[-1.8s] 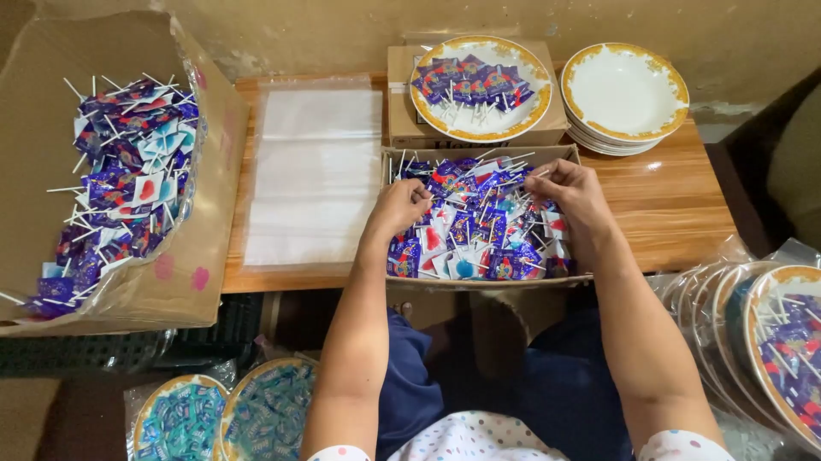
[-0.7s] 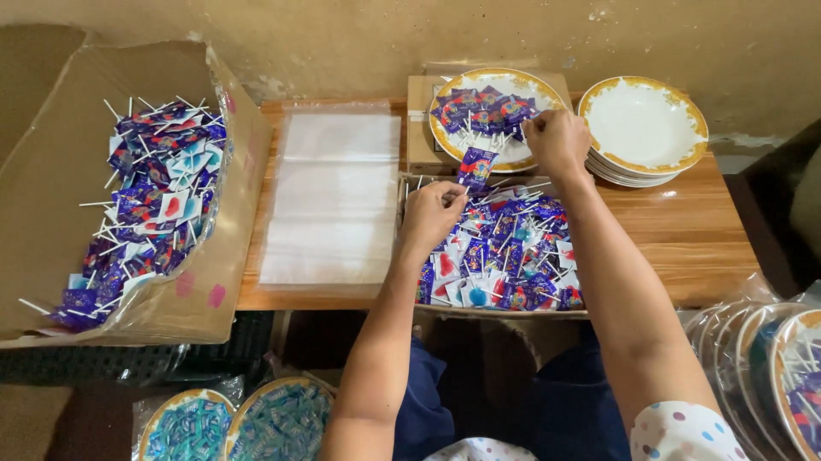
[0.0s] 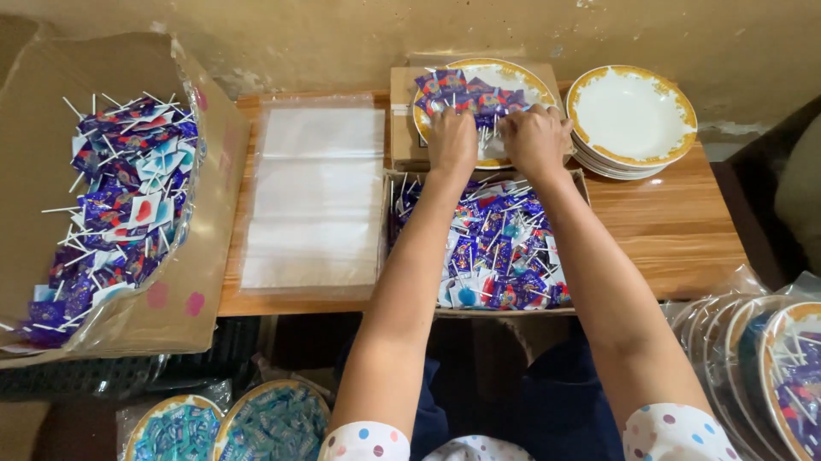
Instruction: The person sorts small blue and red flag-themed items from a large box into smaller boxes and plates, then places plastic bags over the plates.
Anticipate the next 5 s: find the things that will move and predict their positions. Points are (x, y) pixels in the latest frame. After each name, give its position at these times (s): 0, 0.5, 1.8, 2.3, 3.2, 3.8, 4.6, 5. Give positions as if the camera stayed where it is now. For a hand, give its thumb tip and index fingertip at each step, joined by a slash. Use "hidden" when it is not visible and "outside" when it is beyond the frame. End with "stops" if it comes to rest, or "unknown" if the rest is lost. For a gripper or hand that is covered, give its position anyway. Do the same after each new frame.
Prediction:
purple-wrapped lollipop: hidden hidden (452, 213) (455, 176) (479, 121) hidden hidden hidden
purple-wrapped lollipop: hidden hidden (508, 218) (525, 166) (513, 123) hidden hidden hidden
left hand: (465, 132)/(468, 121) (439, 217)/(444, 210) (429, 230)/(433, 229) (436, 207)/(434, 204) (455, 139)/(453, 140) (434, 170)/(434, 167) (445, 184)/(445, 178) (439, 189)/(439, 183)
right hand: (506, 124)/(510, 125) (543, 210)/(545, 211) (525, 228)/(532, 223) (537, 196)/(540, 188) (531, 125)/(532, 125) (435, 134)/(454, 99) (430, 117)/(444, 96) (475, 123)/(478, 106)

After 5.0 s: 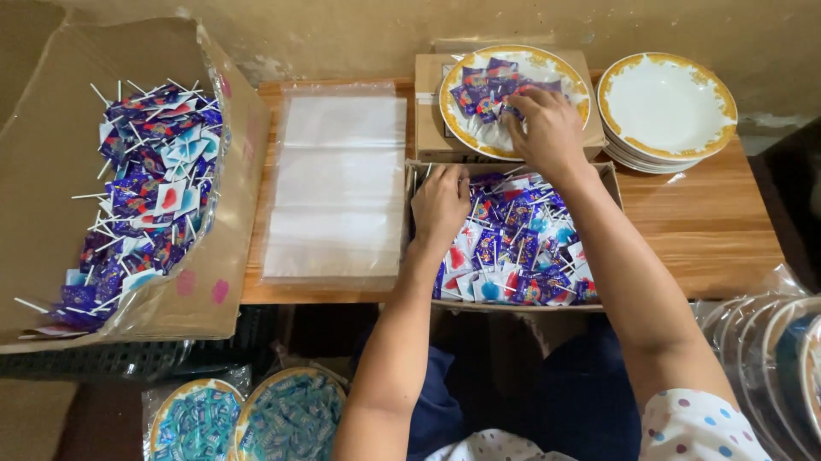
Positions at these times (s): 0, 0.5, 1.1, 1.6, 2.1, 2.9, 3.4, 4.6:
purple-wrapped lollipop: hidden hidden hidden hidden (503, 203) (543, 187) (509, 153) (514, 111)
purple-wrapped lollipop: hidden hidden (540, 217) (543, 213) (555, 190) (566, 150) (561, 113) (565, 79)
left hand: (465, 181)/(465, 174) (480, 216)/(484, 213) (503, 270)/(503, 240) (484, 212)/(485, 202) (504, 236)/(508, 231) (501, 194)/(510, 194) (485, 182)/(482, 183) (488, 121)/(490, 121)
right hand: (505, 113)/(508, 95) (570, 214)/(564, 210) (563, 222)/(564, 215) (569, 219)/(567, 212) (576, 208)/(576, 202) (580, 183)/(583, 178) (576, 134)/(578, 130) (581, 108)/(580, 111)

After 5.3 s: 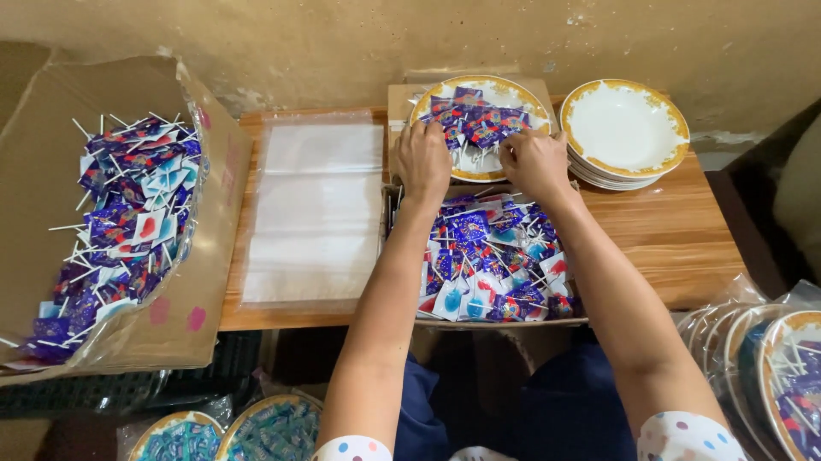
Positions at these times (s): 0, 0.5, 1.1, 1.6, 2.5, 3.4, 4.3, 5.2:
purple-wrapped lollipop: hidden hidden hidden hidden hidden (448, 183) (439, 105) (439, 106)
purple-wrapped lollipop: hidden hidden hidden hidden (504, 244) (509, 148) (505, 121) hidden
left hand: (436, 135)/(439, 137) (474, 165)/(473, 165) (464, 138)/(463, 132) (436, 206)/(438, 201) (464, 283)/(463, 284) (430, 206)/(428, 206) (459, 144)/(454, 139) (462, 265)/(463, 260)
right hand: (506, 155)/(507, 152) (527, 127)/(528, 130) (500, 127)/(502, 124) (538, 223)/(544, 219) (525, 251)/(527, 245) (513, 171)/(518, 167) (493, 145)/(502, 143) (540, 256)/(532, 240)

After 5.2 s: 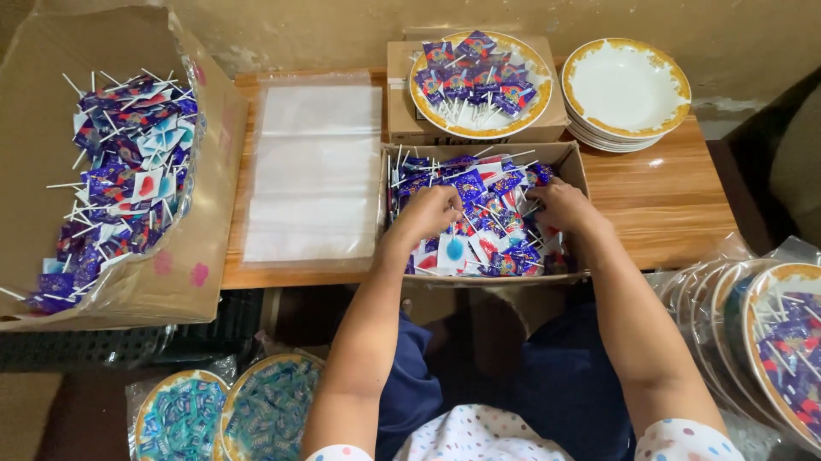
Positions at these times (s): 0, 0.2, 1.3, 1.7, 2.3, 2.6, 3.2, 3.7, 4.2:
purple-wrapped lollipop: (453, 250) (466, 184) (438, 184) (438, 185) (442, 160) (445, 145) (464, 96) (460, 75) hidden
purple-wrapped lollipop: hidden hidden (493, 202) (502, 199) (510, 157) (517, 105) (511, 96) (496, 84) hidden
left hand: (459, 218)/(460, 213) (449, 184)/(449, 177) (413, 206)/(415, 195) (415, 206)/(416, 196) (414, 187)/(417, 185) (422, 175)/(422, 172) (454, 128)/(454, 126) (466, 95)/(460, 94) (441, 174)/(448, 171)
right hand: (536, 214)/(528, 198) (528, 222)/(524, 202) (507, 214)/(508, 203) (513, 199)/(515, 191) (530, 179)/(531, 165) (525, 126)/(532, 119) (530, 93)/(533, 91) (499, 94)/(507, 95) (518, 198)/(518, 195)

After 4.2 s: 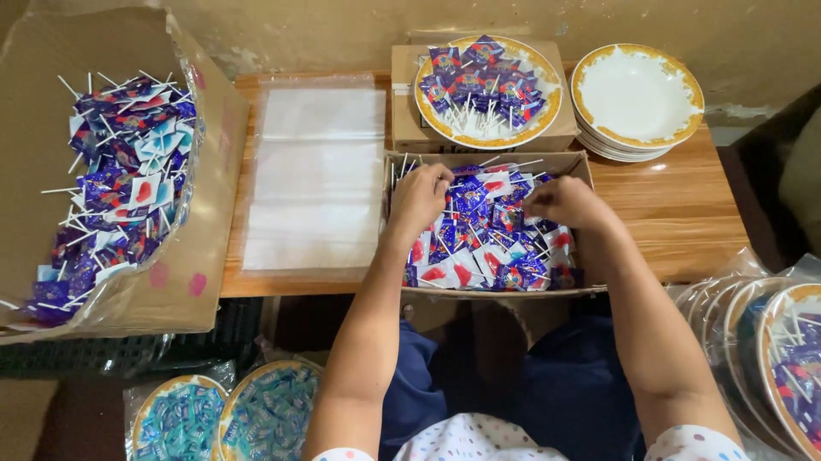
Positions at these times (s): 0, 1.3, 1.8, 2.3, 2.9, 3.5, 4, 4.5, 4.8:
purple-wrapped lollipop: hidden hidden (448, 217) (444, 219) (485, 128) (488, 91) (500, 108) (467, 81) hidden
purple-wrapped lollipop: hidden hidden (510, 211) (521, 191) (541, 88) (528, 86) (521, 90) (512, 88) hidden
left hand: (445, 185)/(452, 182) (438, 193)/(435, 190) (430, 224)/(435, 220) (410, 235)/(415, 236) (466, 158)/(470, 156) (483, 114)/(481, 109) (503, 137)/(499, 137) (484, 105)/(477, 108) (427, 105)/(409, 81)
right hand: (525, 211)/(524, 208) (497, 231)/(509, 222) (529, 223)/(528, 222) (532, 215)/(529, 205) (552, 108)/(554, 107) (544, 95)/(546, 92) (540, 84)/(543, 81) (524, 88)/(525, 87) (497, 65)/(502, 63)

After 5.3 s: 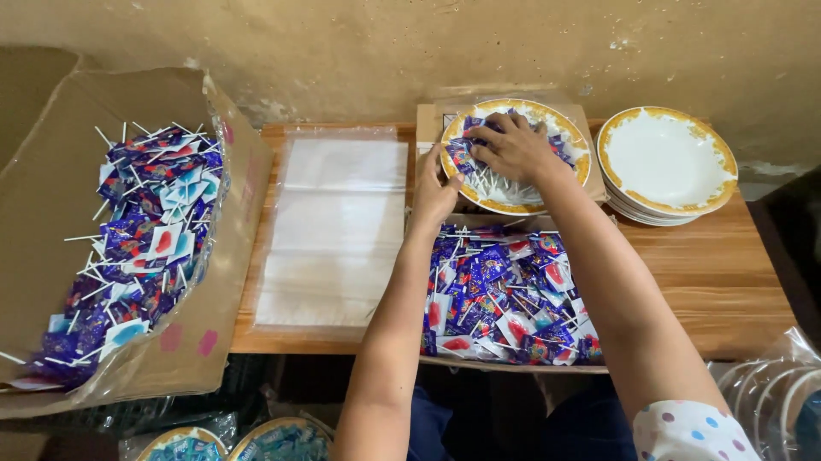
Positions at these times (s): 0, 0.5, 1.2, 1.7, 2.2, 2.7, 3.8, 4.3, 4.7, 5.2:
gold-rimmed plate of lollipops: (516, 156) (514, 157) (515, 161) (513, 179) (508, 182) (519, 160) (510, 123) (515, 140) (515, 139) (520, 167)
clear plastic bag: (513, 102) (513, 102) (519, 134) (518, 156) (517, 164) (527, 166) (511, 184) (523, 224) (523, 227) (532, 252)
left hand: (460, 176)/(437, 143) (454, 181)/(430, 138) (460, 186)/(446, 143) (456, 209)/(449, 174) (457, 197)/(459, 187) (473, 200)/(478, 188) (463, 236)/(470, 226) (438, 237)/(435, 232) (429, 254)/(427, 249) (436, 305)/(440, 304)
right hand: (471, 148)/(469, 135) (467, 166)/(467, 144) (576, 176)/(586, 153) (584, 200)/(579, 194) (566, 210)/(572, 199) (558, 203)/(582, 173) (528, 166)/(540, 172) (580, 270)/(611, 256) (592, 269)/(595, 238) (600, 305)/(587, 302)

